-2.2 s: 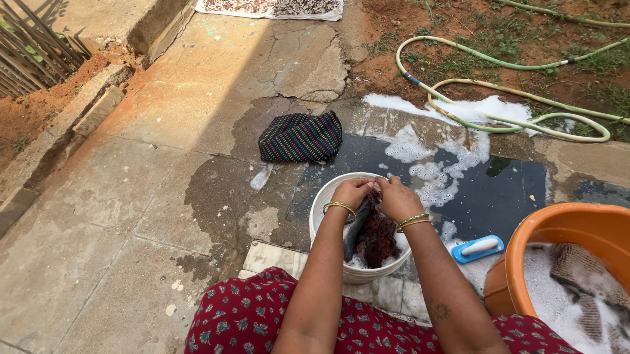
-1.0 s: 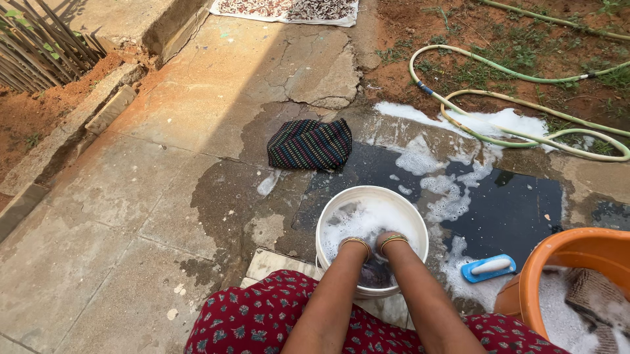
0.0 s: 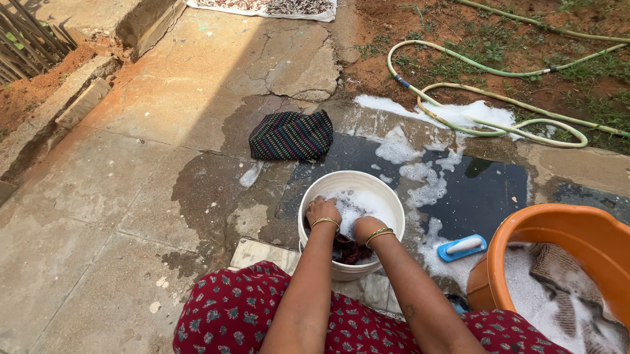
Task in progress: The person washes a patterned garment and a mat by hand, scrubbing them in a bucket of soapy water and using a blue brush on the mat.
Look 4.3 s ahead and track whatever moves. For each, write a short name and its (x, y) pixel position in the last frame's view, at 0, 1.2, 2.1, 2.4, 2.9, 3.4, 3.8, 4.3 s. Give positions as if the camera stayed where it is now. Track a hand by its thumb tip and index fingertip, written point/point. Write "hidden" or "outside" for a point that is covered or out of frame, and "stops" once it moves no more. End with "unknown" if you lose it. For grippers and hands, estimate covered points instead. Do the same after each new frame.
maroon shaggy mat: (346, 246) (363, 220) (359, 257) (359, 246) (367, 219) (372, 201) (355, 218) (343, 205)
left hand: (331, 208)/(334, 199) (353, 208)/(347, 196) (358, 219)/(356, 214) (343, 223)/(342, 220) (365, 186)/(379, 166) (360, 167)/(374, 137) (350, 226)/(348, 221) (352, 235)/(349, 233)
right hand: (362, 236)/(360, 232) (379, 196)/(380, 188) (359, 227)/(358, 224) (364, 219)/(359, 210) (379, 191)/(382, 175) (384, 192)/(398, 173) (351, 240)/(349, 229) (355, 248)/(354, 243)

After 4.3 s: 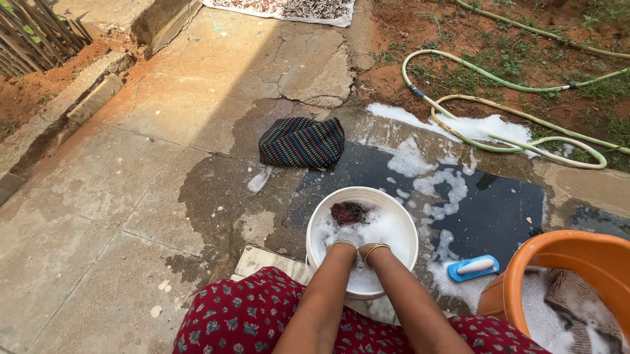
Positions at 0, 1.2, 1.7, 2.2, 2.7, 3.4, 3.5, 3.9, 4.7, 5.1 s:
maroon shaggy mat: (350, 216) (374, 235) (370, 247) (367, 257) (371, 231) hidden hidden hidden (364, 242) (354, 248)
left hand: (358, 249)/(355, 246) (365, 225)/(365, 216) (358, 248)/(356, 243) (353, 248)/(351, 241) (365, 193)/(374, 183) (345, 248)/(345, 245) (345, 252)/(345, 249) (349, 256)/(350, 241) (363, 233)/(349, 227) (349, 242)/(341, 238)
right hand: (361, 261)/(359, 256) (372, 235)/(375, 219) (365, 258)/(367, 254) (369, 240)/(365, 235) (399, 199)/(396, 181) (357, 253)/(353, 247) (355, 249)/(353, 246) (355, 251)/(358, 248) (376, 204)/(384, 196) (361, 259)/(364, 244)

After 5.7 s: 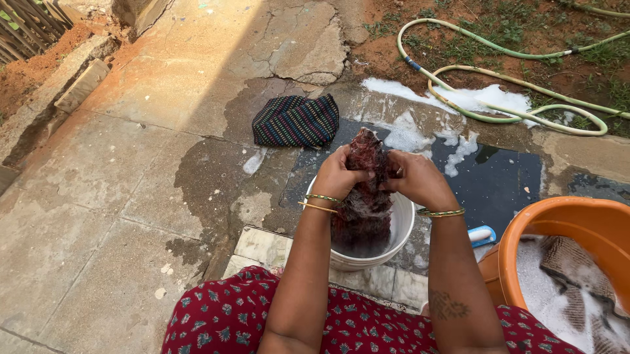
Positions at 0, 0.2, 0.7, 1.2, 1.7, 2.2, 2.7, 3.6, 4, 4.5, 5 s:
maroon shaggy mat: (363, 192) (374, 167) (373, 193) (369, 203) (366, 213) (363, 221) (348, 222) (353, 208) (355, 208) (357, 207) (360, 206)
left hand: (371, 178)/(367, 155) (381, 164)/(371, 140) (374, 196)/(366, 177) (350, 230)/(349, 223) (336, 196)/(335, 194) (346, 182)/(342, 188) (338, 176)/(337, 190) (337, 180)/(325, 192) (334, 176)/(331, 195) (326, 169)/(331, 188) (332, 158)/(341, 168)
right hand: (383, 189)/(390, 167) (396, 173)/(407, 156) (387, 190)/(390, 158) (361, 231)/(354, 216) (364, 211)/(362, 209) (367, 212)/(369, 197) (351, 220)/(352, 205) (366, 215)/(367, 210) (363, 235)/(364, 235) (359, 219)/(354, 216) (371, 170)/(377, 169)

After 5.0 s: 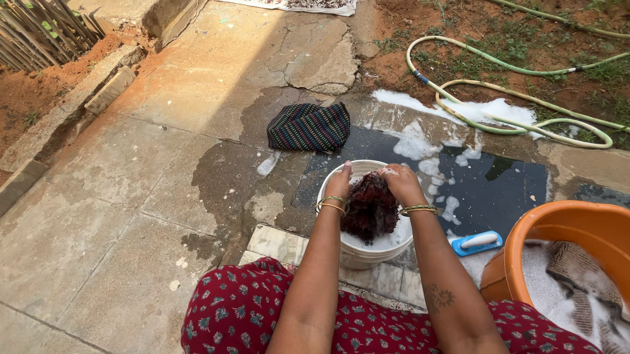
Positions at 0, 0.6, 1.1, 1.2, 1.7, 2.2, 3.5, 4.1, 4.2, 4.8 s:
maroon shaggy mat: (370, 206) (376, 214) hidden hidden hidden (375, 218) (461, 70) (357, 134) (350, 125) (371, 137)
left hand: (345, 159)/(353, 170) (360, 172)/(353, 179) (369, 185)/(362, 201) (369, 190)/(361, 206) (368, 189)/(359, 203) (356, 163)/(357, 168) (376, 62)/(376, 37) (313, 129)/(297, 122) (303, 120)/(296, 122) (335, 170)/(321, 155)
right hand: (382, 171)/(388, 171) (373, 204)/(380, 187) (363, 222)/(361, 218) (360, 218)/(360, 214) (358, 232)/(357, 230) (386, 175)/(385, 175) (479, 135)/(477, 133) (413, 147)/(413, 144) (415, 148)/(414, 144) (391, 148)/(393, 144)

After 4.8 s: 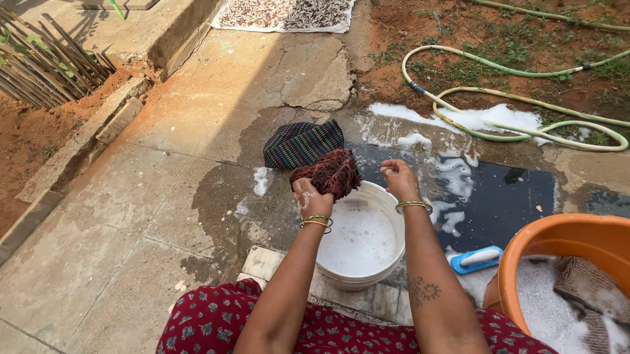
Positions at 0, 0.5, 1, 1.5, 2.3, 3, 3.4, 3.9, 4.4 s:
maroon shaggy mat: (329, 174) (339, 186) (348, 193) (345, 192) (311, 166) stops
white plastic bucket: (356, 236) (356, 236) (356, 236) (356, 236) (363, 235) (347, 234) (326, 226) (305, 222) (304, 216)
left hand: (325, 192)/(309, 178) (314, 175)/(309, 174) (331, 177)/(325, 170) (326, 178)/(320, 171) (320, 244)/(318, 245) (300, 219)/(300, 222) (280, 208)/(278, 214) (264, 189)/(254, 195) (280, 194)/(260, 190)
right hand: (381, 168)/(384, 163) (337, 191)/(341, 167) (334, 186)/(335, 171) (338, 181)/(337, 166) (393, 209)/(406, 216) (390, 215)/(396, 218) (365, 215)/(371, 218) (339, 227)/(347, 224) (335, 214)/(345, 217)

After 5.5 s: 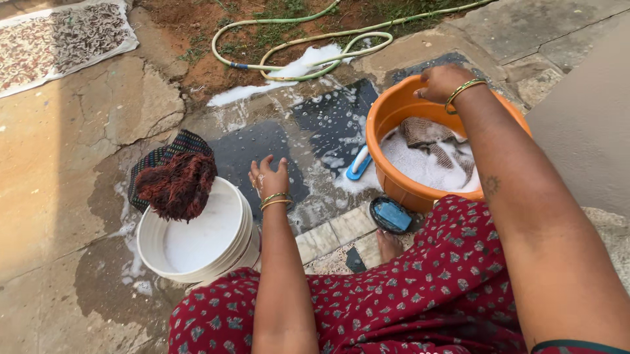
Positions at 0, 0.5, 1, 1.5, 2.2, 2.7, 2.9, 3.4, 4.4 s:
orange plastic basin: (445, 143) (445, 143) (445, 143) (445, 143) (445, 143) (445, 143) (445, 143) (445, 143) (491, 118)
brown patterned cloth: (435, 143) (460, 123) (454, 140) (446, 135) (436, 141) (436, 141) (436, 141) (444, 147) (467, 150)
dark soap dish with blue soap: (391, 214) (391, 214) (391, 214) (391, 214) (420, 202) (509, 197) (522, 182) hidden hidden
left hand: (284, 160)/(270, 157) (314, 141)/(302, 138) (422, 178)/(421, 141) (425, 157)/(418, 125) (321, 146)/(307, 137) (334, 156)/(320, 146) (334, 156)/(320, 148) (346, 152)/(333, 144) (462, 183)/(420, 159)
right hand: (418, 97)/(425, 81) (399, 111)/(404, 104) (414, 138)/(410, 121) (423, 154)/(419, 153) (386, 202)/(379, 189) (466, 218)/(469, 206) (479, 209)/(480, 214) (422, 117)/(424, 114) (455, 175)/(455, 161)

